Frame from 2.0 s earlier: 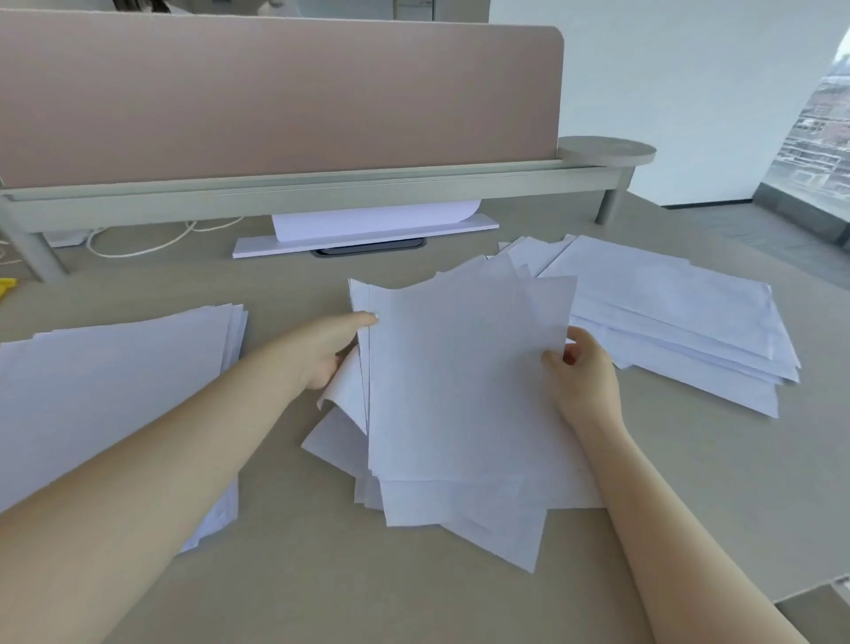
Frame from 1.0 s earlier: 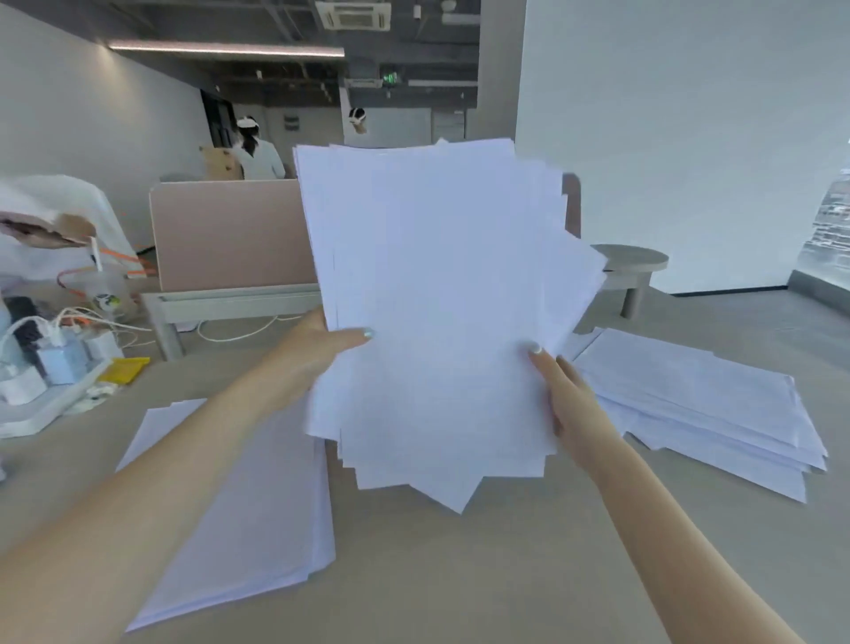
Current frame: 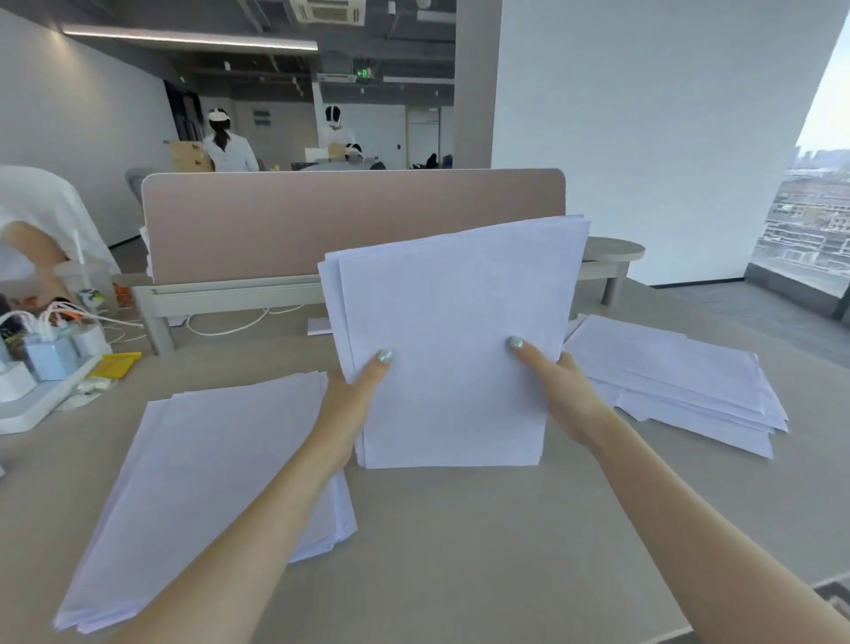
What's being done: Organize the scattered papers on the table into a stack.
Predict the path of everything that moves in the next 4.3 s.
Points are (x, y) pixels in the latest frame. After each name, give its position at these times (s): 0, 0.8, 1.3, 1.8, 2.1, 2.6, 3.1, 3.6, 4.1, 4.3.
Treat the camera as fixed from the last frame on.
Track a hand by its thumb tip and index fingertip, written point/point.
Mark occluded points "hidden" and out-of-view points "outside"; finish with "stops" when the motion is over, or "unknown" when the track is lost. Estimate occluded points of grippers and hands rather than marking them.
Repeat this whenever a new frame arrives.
loose bunch of white paper sheets: (454, 345) (378, 355) (247, 478) (367, 435) hidden hidden hidden hidden hidden hidden
fanned pile of white paper sheets: (671, 378) (671, 378) (671, 378) (671, 378) (671, 378) (671, 378) (665, 345) (678, 345) (707, 344) (707, 344)
stack of white paper: (212, 485) (212, 485) (212, 485) (365, 441) (392, 422) stops
left hand: (399, 340)/(390, 338) (311, 340)/(317, 330) (156, 479)/(124, 462) (317, 433)/(301, 401) (360, 426)/(349, 400) (558, 414)/(541, 366) (544, 366)/(509, 352) (534, 357)/(533, 360) (572, 346)/(573, 354) (568, 335)/(569, 356)
right hand: (506, 337)/(498, 339) (440, 350)/(445, 337) (316, 444)/(333, 404) (416, 430)/(419, 399) (490, 408)/(498, 374) (671, 393)/(697, 365) (663, 397)/(673, 375) (683, 385)/(689, 396) (692, 379)/(687, 402) (687, 401)/(696, 399)

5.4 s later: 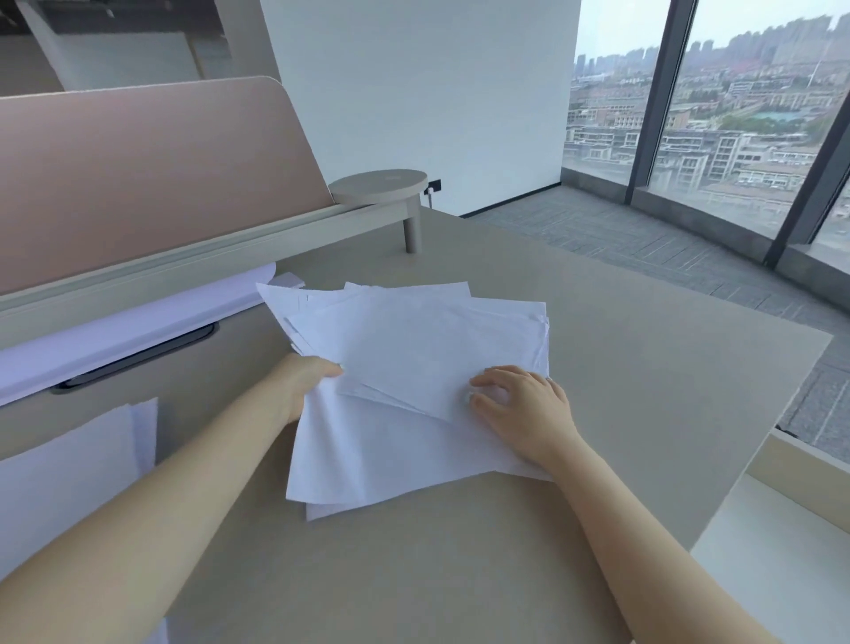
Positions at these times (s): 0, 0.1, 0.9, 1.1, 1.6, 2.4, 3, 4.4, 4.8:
fanned pile of white paper sheets: (414, 385) (389, 417) (371, 542) (349, 503) (248, 244) (200, 236) (274, 322) (265, 329) (273, 325)
left hand: (341, 375)/(339, 366) (311, 397)/(312, 387) (267, 507)/(270, 484) (235, 461)/(251, 414) (32, 225)/outside (90, 290)/(79, 258) (191, 345)/(181, 300) (196, 364)/(202, 343) (140, 299)/(116, 263)
right hand: (475, 390)/(467, 375) (482, 390)/(481, 367) (495, 448)/(504, 461) (483, 390)/(525, 350) (427, 284)/(430, 293) (457, 158)/(468, 185) (409, 212)/(397, 223) (434, 328)/(427, 293) (396, 242)/(385, 243)

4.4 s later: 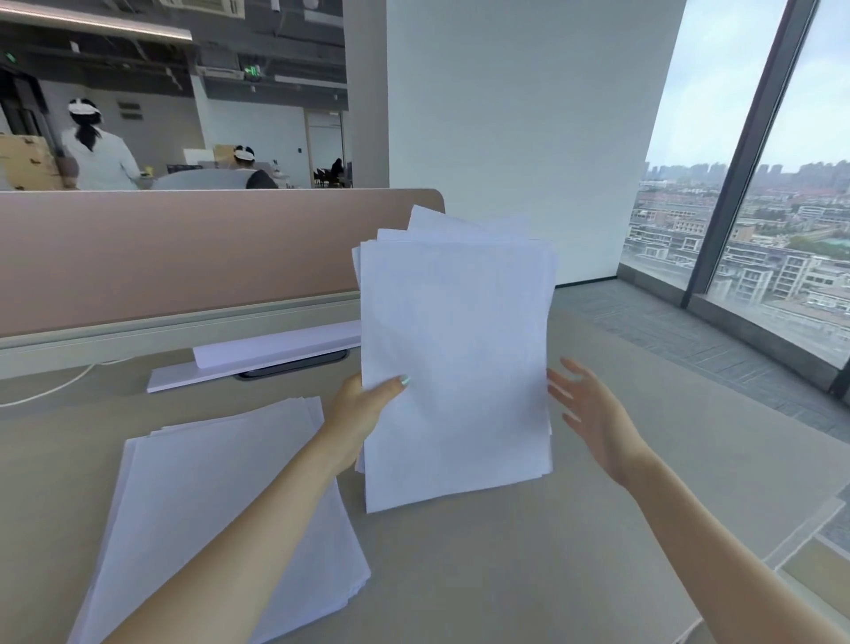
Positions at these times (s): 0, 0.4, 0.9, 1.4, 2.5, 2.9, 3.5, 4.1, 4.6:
fanned pile of white paper sheets: (456, 361) (468, 360) (457, 363) (375, 387) hidden hidden hidden hidden hidden
stack of white paper: (219, 511) (219, 511) (219, 511) (219, 511) (229, 541) (223, 518) (165, 374) (172, 399) (188, 421)
left hand: (409, 374)/(413, 363) (415, 332)/(399, 309) (398, 322)/(391, 310) (304, 416)/(313, 398) (160, 540)/(163, 525) (154, 574)/(153, 514) (100, 420)/(23, 368) (27, 265)/outside (27, 290)/(13, 267)
right hand: (563, 381)/(549, 358) (550, 324)/(538, 322) (536, 311)/(527, 302) (446, 397)/(443, 404) (347, 508)/(314, 492) (320, 494)/(321, 472) (277, 329)/(274, 326) (302, 260)/(297, 265) (333, 290)/(293, 292)

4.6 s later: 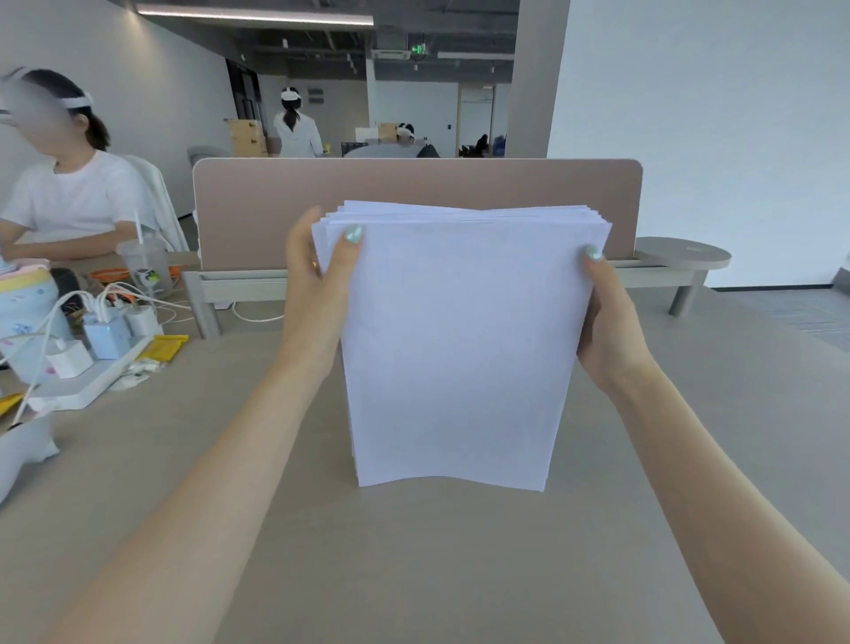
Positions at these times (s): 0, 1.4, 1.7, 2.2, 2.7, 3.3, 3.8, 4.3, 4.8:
stack of white paper: (458, 343) (457, 348) (452, 359) (451, 314) (450, 350) (436, 352) (438, 356) (444, 361) (449, 347)
left hand: (361, 225)/(339, 209) (385, 413)/(381, 404) (352, 235)/(359, 212) (356, 246)/(370, 255) (379, 270)/(394, 263) (400, 291)/(398, 274) (388, 278)/(405, 275) (394, 274)/(407, 265) (380, 220)/(391, 223)
right hand: (571, 249)/(533, 249) (502, 405)/(495, 407) (555, 263)/(528, 262) (532, 262)/(514, 261) (591, 210)/(574, 187) (437, 254)/(479, 200) (332, 249)/(358, 211) (534, 231)/(528, 197) (512, 286)/(502, 281)

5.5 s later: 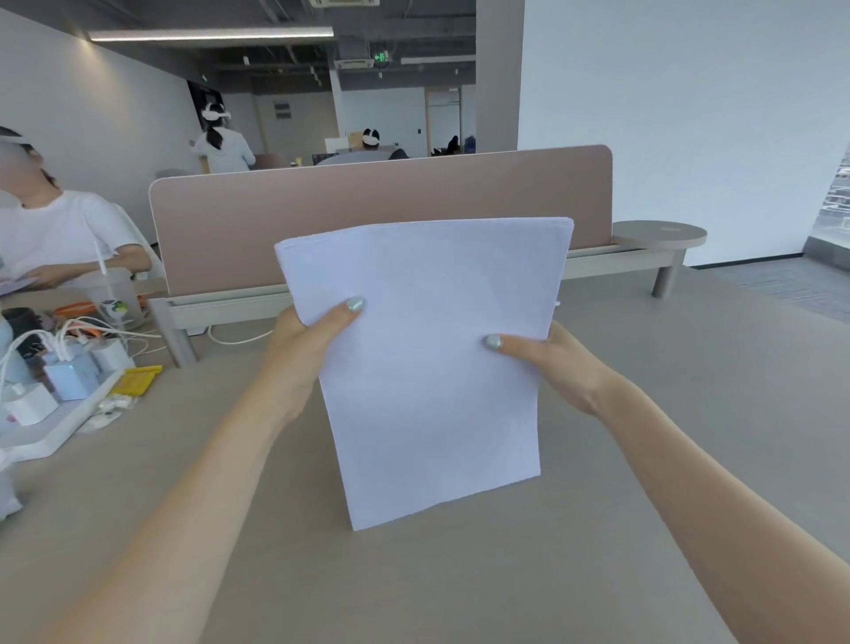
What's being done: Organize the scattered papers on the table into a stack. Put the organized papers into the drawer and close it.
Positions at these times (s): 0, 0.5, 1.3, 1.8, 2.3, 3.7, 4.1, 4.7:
stack of white paper: (432, 361) (446, 344) (434, 342) (436, 342) (439, 347) outside outside outside
left hand: (371, 295)/(365, 282) (368, 290)/(380, 283) (384, 287)/(378, 281) (355, 265)/(374, 263) (373, 284)/(377, 271) outside outside outside
right hand: (481, 334)/(475, 312) (503, 309)/(489, 302) (481, 422)/(477, 390) (518, 299)/(495, 303) (510, 331)/(485, 342) unknown

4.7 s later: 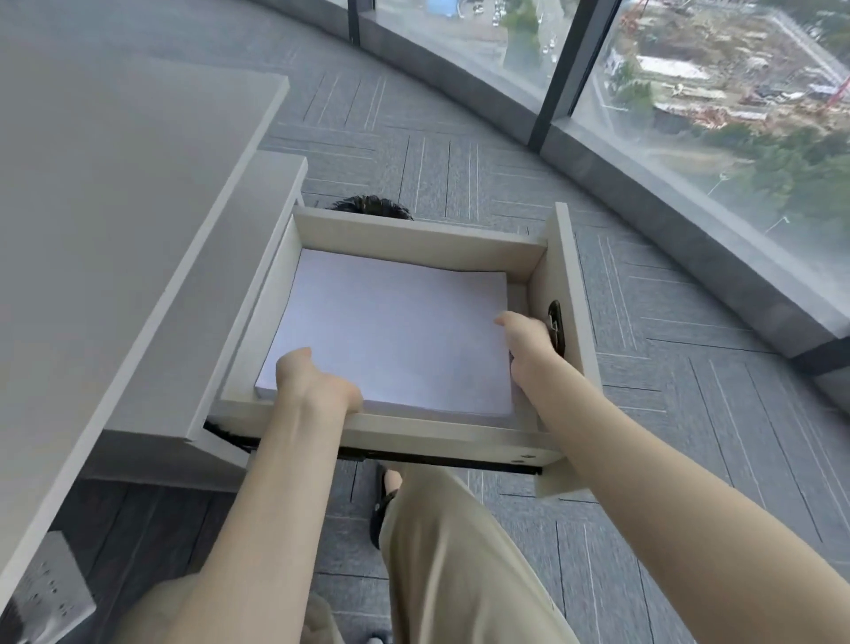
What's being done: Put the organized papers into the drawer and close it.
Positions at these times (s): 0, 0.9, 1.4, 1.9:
stack of white paper: (396, 332) (421, 398) (421, 398) hidden
beige desk drawer: (412, 339) (415, 330) (362, 332) (306, 309)
left hand: (323, 356)/(325, 372) (230, 487)/(198, 396) outside outside
right hand: (494, 320)/(502, 322) (544, 478)/(607, 413) (429, 517)/(474, 405) (255, 526)/(266, 421)

